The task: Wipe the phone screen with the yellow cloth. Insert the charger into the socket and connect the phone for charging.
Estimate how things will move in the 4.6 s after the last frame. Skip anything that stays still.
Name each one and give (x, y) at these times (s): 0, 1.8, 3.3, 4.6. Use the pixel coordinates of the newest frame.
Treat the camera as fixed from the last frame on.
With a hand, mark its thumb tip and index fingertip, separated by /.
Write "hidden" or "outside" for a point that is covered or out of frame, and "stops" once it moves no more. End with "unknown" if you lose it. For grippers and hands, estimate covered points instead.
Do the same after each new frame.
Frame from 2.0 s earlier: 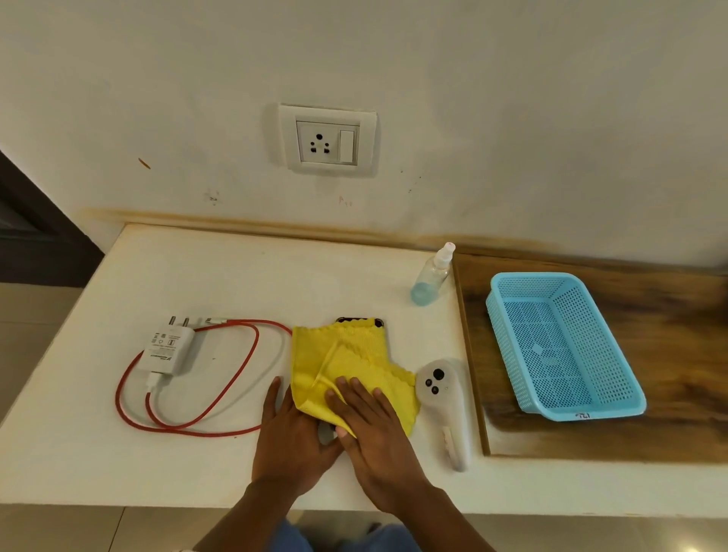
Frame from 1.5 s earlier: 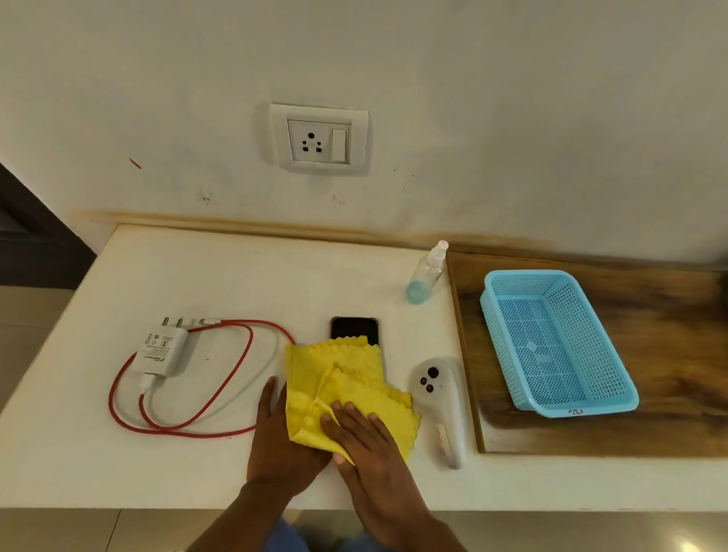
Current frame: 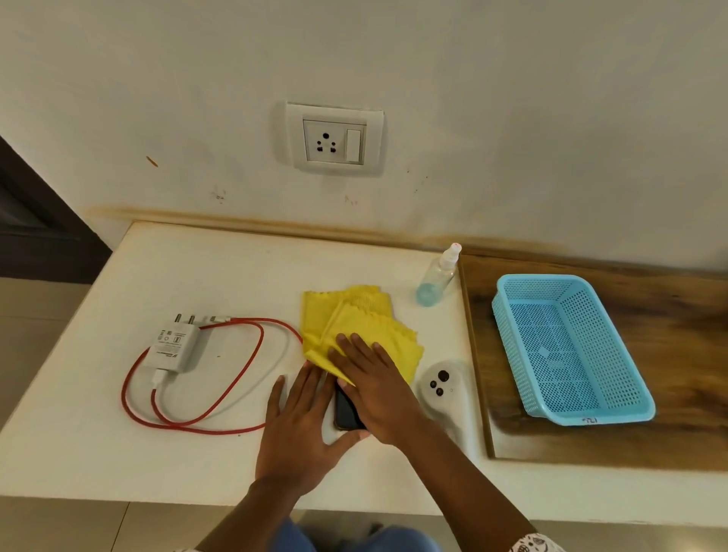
yellow cloth: (358, 328) (592, 301) (608, 405) (620, 395)
red charging cable: (209, 410) (209, 410) (209, 410) (239, 384)
left hand: (365, 428)/(331, 381) (365, 424)/(332, 370) (364, 424)/(332, 375) (198, 357)/(153, 354)
right hand: (341, 376)/(330, 345) (584, 333)/(572, 322) (623, 458)/(598, 426) (460, 422)/(444, 402)

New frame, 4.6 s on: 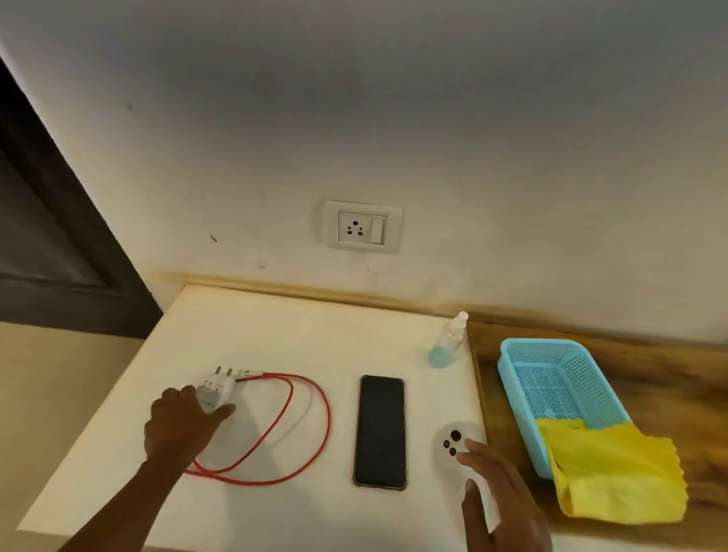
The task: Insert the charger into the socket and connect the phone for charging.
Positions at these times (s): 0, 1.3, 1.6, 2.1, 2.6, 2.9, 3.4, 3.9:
white charger adapter: (214, 390) (352, 265) (349, 258) (347, 253) (351, 248) stops
red charging cable: (264, 438) (274, 382) stops
left hand: (233, 408)/(193, 404) (327, 416)/(301, 373) (362, 405)/(350, 365) (380, 432)/(366, 389) (350, 422)/(317, 375) (345, 462)/(309, 402) (341, 461)/(316, 401) (340, 460)/(337, 455)
right hand: (471, 475)/(456, 457) (349, 257)/(347, 260) (344, 247)/(349, 256) (342, 245)/(348, 251) (347, 234)/(366, 245) (349, 230)/(370, 240) (371, 255)/(357, 275) (359, 441)/(354, 440)

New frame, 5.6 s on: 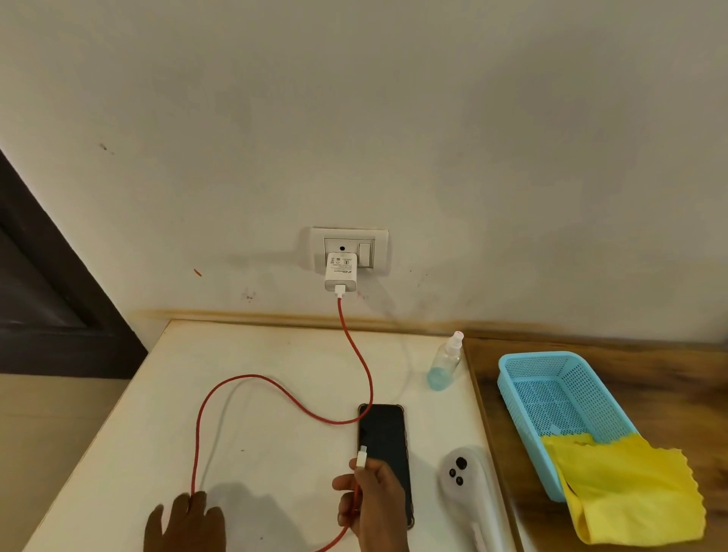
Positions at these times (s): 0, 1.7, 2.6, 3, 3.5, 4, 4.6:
red charging cable: (279, 387) (275, 407) (270, 390) stops
left hand: (224, 536)/outside (365, 428)/(357, 398) (360, 440)/(361, 393) stops
right hand: (355, 469)/(346, 470) outside outside/(390, 549) outside/(392, 540) outside/(390, 551) (375, 550)/(389, 545) (388, 508)/(406, 503)

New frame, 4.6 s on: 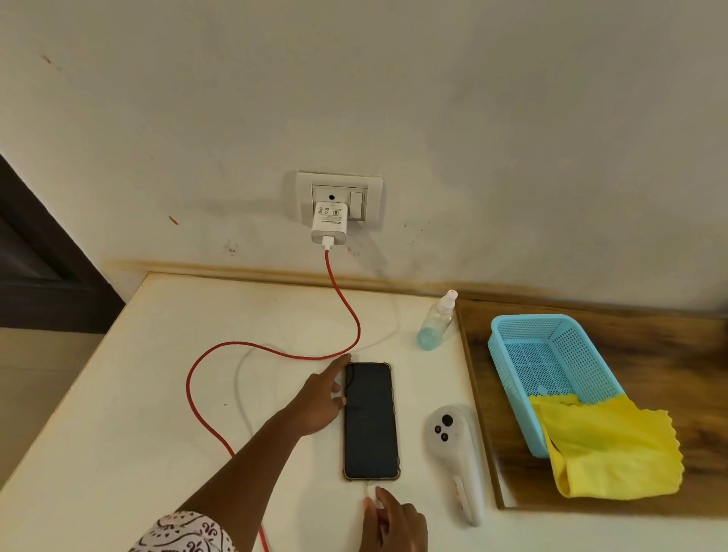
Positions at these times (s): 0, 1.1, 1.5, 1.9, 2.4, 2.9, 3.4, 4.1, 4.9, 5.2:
left hand: (346, 396)/(346, 351) (345, 395)/(346, 351) (345, 396)/(346, 351) (346, 395)/(344, 350) (341, 405)/(333, 366) (346, 416)/(338, 375) (346, 414)/(337, 373) (344, 417)/(338, 376) (360, 455)/(351, 415) (347, 452)/(339, 404)
right hand: (371, 462)/(390, 457) (342, 528)/(362, 503) (365, 475)/(392, 460) (353, 428)/(400, 404) (395, 414)/(400, 392) (404, 420)/(398, 402) (401, 422)/(399, 404) (396, 420)/(396, 406) (396, 379)/(401, 352) (382, 300)/(374, 236)

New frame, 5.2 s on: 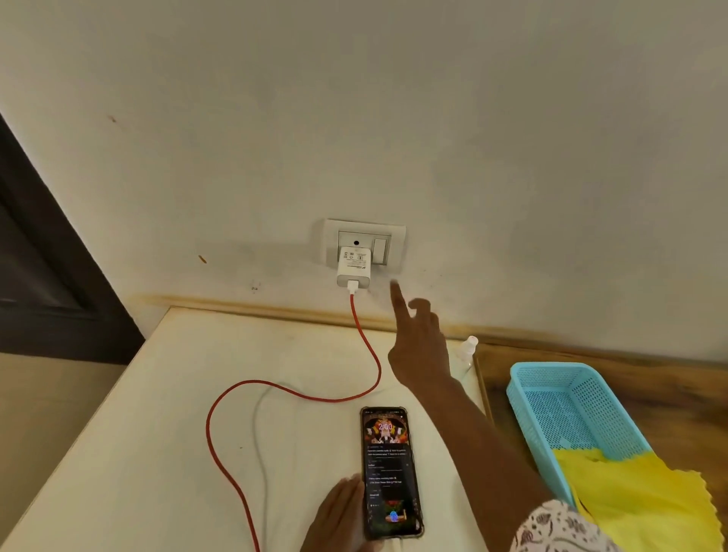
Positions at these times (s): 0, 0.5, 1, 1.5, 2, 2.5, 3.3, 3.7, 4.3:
left hand: (367, 505)/(358, 451) (385, 525)/(374, 478) (388, 528)/(366, 501) (384, 532)/(362, 501) (383, 531)/(363, 506) (382, 532)/(363, 503) (380, 528)/(364, 499) (380, 524)/(360, 508) (390, 524)/(356, 519)
right hand: (403, 343)/(397, 281) (403, 302)/(381, 254) (444, 510)/(429, 468) (418, 494)/(424, 468) (412, 491)/(422, 457) (413, 492)/(423, 449) (394, 493)/(417, 455) (408, 497)/(420, 453) (404, 496)/(422, 454)

